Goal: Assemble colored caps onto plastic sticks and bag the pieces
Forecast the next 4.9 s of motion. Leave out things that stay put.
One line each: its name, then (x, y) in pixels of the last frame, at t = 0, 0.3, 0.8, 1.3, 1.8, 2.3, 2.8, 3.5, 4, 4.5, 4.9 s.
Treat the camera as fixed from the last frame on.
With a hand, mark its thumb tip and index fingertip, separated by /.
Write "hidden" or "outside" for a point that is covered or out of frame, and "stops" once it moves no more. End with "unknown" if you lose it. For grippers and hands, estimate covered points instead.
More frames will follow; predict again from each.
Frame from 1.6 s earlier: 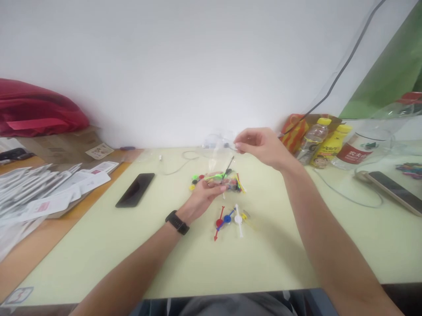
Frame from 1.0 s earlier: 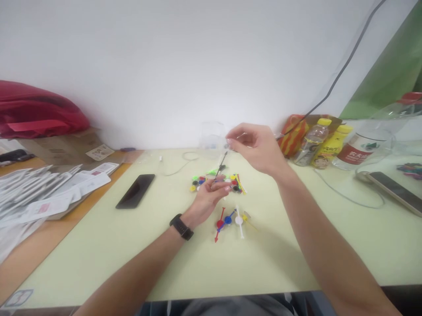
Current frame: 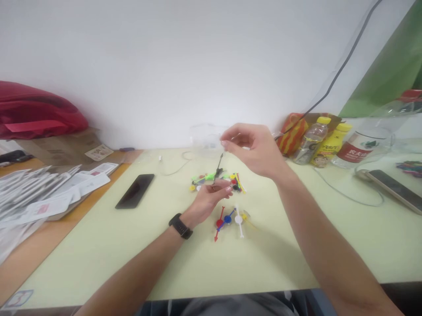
clear zip bag: (208, 154) (210, 154) (215, 157) (224, 175) (214, 172) (211, 171) (219, 179) (225, 182) (223, 181) (223, 183) (223, 186)
black stick with cap: (218, 169) (218, 170) (223, 169) (232, 180) (219, 174) (217, 176) (224, 183) hidden hidden hidden hidden
white stick with cap: (239, 219) (239, 219) (239, 219) (239, 219) (239, 219) (241, 225) (238, 173) (229, 159) (228, 160) (224, 173) (221, 185)
left hand: (231, 189)/(231, 186) (232, 188)/(232, 189) (232, 195)/(232, 186) (231, 201)/(233, 175) (223, 187)/(220, 176) (223, 185)/(221, 175) (229, 195)/(228, 182) (236, 200)/(234, 184) (234, 197)/(231, 181) (235, 195)/(229, 180) (235, 196)/(229, 184)
right hand: (223, 143)/(223, 146) (223, 143)/(222, 146) (228, 141)/(226, 144) (229, 158)/(229, 161) (244, 194)/(238, 195) (246, 225)/(240, 223) (243, 180)/(241, 181) (235, 154)/(227, 151) (233, 156)/(229, 161) (233, 164)/(229, 171) (222, 168)/(218, 174)

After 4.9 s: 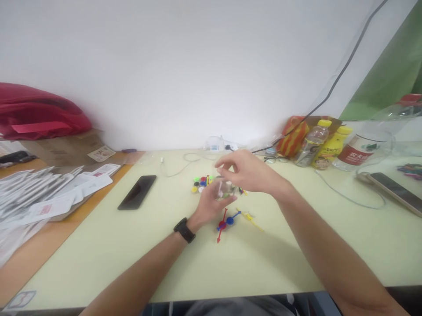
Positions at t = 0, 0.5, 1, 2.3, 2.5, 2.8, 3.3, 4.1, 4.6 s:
clear zip bag: (225, 188) (210, 178) (215, 180) (224, 186) (224, 186) (224, 187) (217, 181) (224, 186) (225, 187)
red stick with cap: (222, 226) (222, 226) (219, 228) (233, 171) (232, 181) (231, 192) (221, 181) (227, 189) (229, 191)
left hand: (237, 198)/(231, 185) (222, 181)/(218, 175) (231, 190)/(226, 182) (238, 198)/(235, 190) (238, 198)/(234, 191) (238, 199)/(235, 188) (226, 186)/(223, 176) (233, 195)/(231, 183) (236, 197)/(235, 186)
right hand: (225, 170)/(221, 176) (233, 221)/(230, 222) (228, 230)/(230, 231) (235, 165)/(237, 171) (234, 168)/(241, 177) (233, 164)/(241, 172) (239, 186)/(242, 186) (234, 187)/(235, 190) (237, 182)/(238, 185)

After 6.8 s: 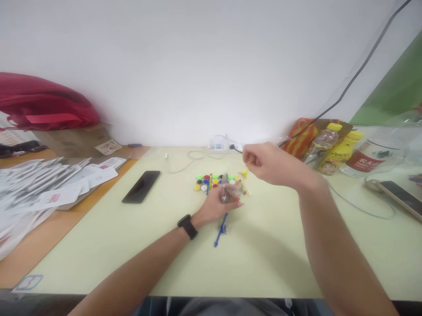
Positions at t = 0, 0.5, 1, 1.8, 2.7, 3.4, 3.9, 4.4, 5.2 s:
clear zip bag: (230, 191) (230, 192) (227, 190) hidden (231, 192) (232, 192) (236, 195) (237, 204) (239, 215)
red stick with cap: hidden hidden hidden hidden hidden hidden hidden (238, 211) (243, 227)
yellow stick with cap: (245, 174) (239, 178) hidden hidden hidden hidden hidden hidden (251, 221)
blue stick with cap: (222, 229) (222, 229) (220, 234) (221, 197) hidden (236, 193) (237, 199) (238, 206) (239, 214)
left hand: (243, 205)/(239, 191) (243, 205)/(239, 191) (236, 195)/(238, 189) unknown
right hand: (253, 166)/(251, 167) (248, 173)/(247, 173) (229, 223)/(225, 227) (233, 206)/(229, 202) (248, 173)/(239, 174) (243, 157)/(245, 159) (253, 187)/(250, 184) (246, 192)/(247, 190) (246, 195)/(243, 194)

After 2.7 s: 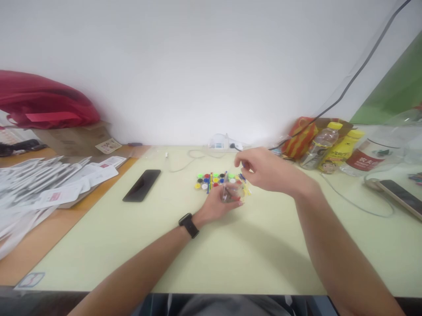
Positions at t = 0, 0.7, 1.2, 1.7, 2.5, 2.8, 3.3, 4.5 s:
clear zip bag: (232, 190) (233, 191) (237, 193) (238, 203) (240, 214) (239, 214) (238, 211) (238, 216)
red stick with cap: hidden hidden hidden (239, 209) (244, 225) (243, 224) (242, 221) (243, 226)
blue stick with cap: hidden (237, 191) (238, 198) (239, 204) (240, 212) (239, 213) (237, 211) (237, 214)
left hand: (244, 204)/(241, 189) (247, 207)/(245, 195) (246, 200)/(249, 194) (236, 189)/(238, 190) (233, 191)/(233, 190) (230, 189)/(230, 186) (227, 186)/(228, 187) (233, 192)/(233, 190)
right hand: (249, 171)/(241, 172) (244, 156)/(246, 158) (254, 185)/(251, 183) (247, 191)/(248, 188) (247, 193)/(244, 192) (251, 191)/(244, 186) (252, 189)/(247, 188) (246, 193)/(246, 195)

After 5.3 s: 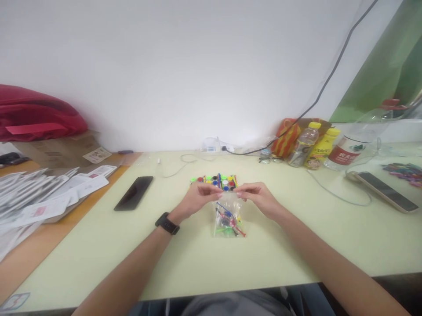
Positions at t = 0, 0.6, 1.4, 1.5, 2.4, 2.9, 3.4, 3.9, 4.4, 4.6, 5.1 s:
clear zip bag: (228, 216) (227, 208) (227, 205) (227, 205) (227, 204) (227, 207) (228, 213) (230, 212) (232, 213) (235, 211) (285, 173)
red stick with cap: (233, 223) (231, 216) (231, 213) (231, 213) (232, 209) (231, 211) (232, 218) (233, 218) (236, 217) (237, 216) hidden
yellow stick with cap: (239, 219) (237, 213) (237, 210) (237, 210) (237, 207) hidden hidden hidden hidden hidden hidden
blue stick with cap: (228, 214) (227, 208) (227, 205) (227, 205) (227, 202) (229, 204) (228, 210) (230, 210) (232, 210) (235, 209) hidden
left hand: (223, 196)/(224, 193) (221, 190)/(222, 186) (217, 190)/(219, 187) (217, 189)/(219, 187) (218, 190)/(220, 187) (222, 193)/(222, 186) (228, 199)/(229, 200) (224, 197)/(223, 199) (225, 196)/(224, 198) (226, 199)/(223, 201) (230, 202)/(227, 211)
right hand: (237, 194)/(234, 192) (238, 192)/(235, 188) (242, 190)/(237, 188) (242, 189)/(237, 187) (240, 188)/(235, 186) (236, 192)/(235, 192) (233, 199)/(232, 201) (238, 198)/(247, 204) (236, 197)/(238, 199) (240, 199)/(239, 200) (290, 165)/(291, 168)

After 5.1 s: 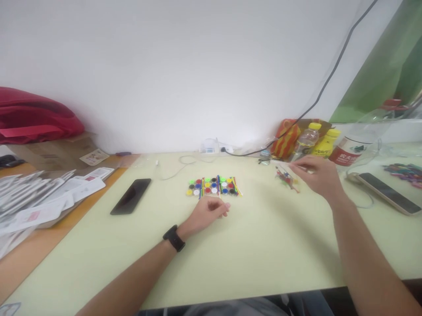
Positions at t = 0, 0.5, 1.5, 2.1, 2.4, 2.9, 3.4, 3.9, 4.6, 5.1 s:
clear zip bag: (286, 176) (282, 174) (294, 174) stops
white round cap: (224, 184) (224, 184) (224, 184) (224, 184) (225, 184) (234, 189) (234, 189) (229, 206) (231, 212) (235, 211)
green round cap: (223, 180) (223, 180) (223, 180) (223, 180) (227, 181) (232, 183) (238, 184) (234, 198) (231, 204) (229, 209)
red round cap: (231, 186) (231, 186) (231, 186) hidden hidden hidden (240, 189) (241, 197) (242, 196) (241, 193)
blue round cap: (225, 191) (225, 191) (225, 191) (225, 191) (232, 193) (243, 195) (244, 198) (246, 202) (251, 200) (254, 199)
black round cap: (232, 191) (232, 191) (232, 191) (230, 192) (234, 192) (241, 192) (249, 193) (248, 198) (248, 196) (248, 194)
yellow round cap: (229, 181) (229, 181) (229, 181) hidden hidden hidden (244, 184) (236, 189) (232, 197) (232, 198)
bunch of colored sticks: (236, 186) (236, 186) (236, 186) (233, 185) (237, 186) (243, 187) (249, 188) (247, 183) (251, 195) (248, 189)
left hand: (230, 205)/(227, 215) (231, 208)/(227, 219) (233, 214)/(226, 224) (233, 214)/(226, 224) (225, 207)/(224, 210) (221, 200)/(224, 199) (220, 197)/(222, 193) (231, 213)/(236, 204) (234, 219)/(239, 210) (240, 218)/(234, 212)
right hand: (290, 168)/(292, 170) (285, 180)/(282, 180) (240, 190)/(235, 180) (230, 186)/(226, 183) (232, 190)/(226, 181) (238, 196)/(231, 189) (241, 194)/(238, 181) (240, 207)/(235, 194) (251, 201)/(239, 196) (253, 190)/(248, 188)

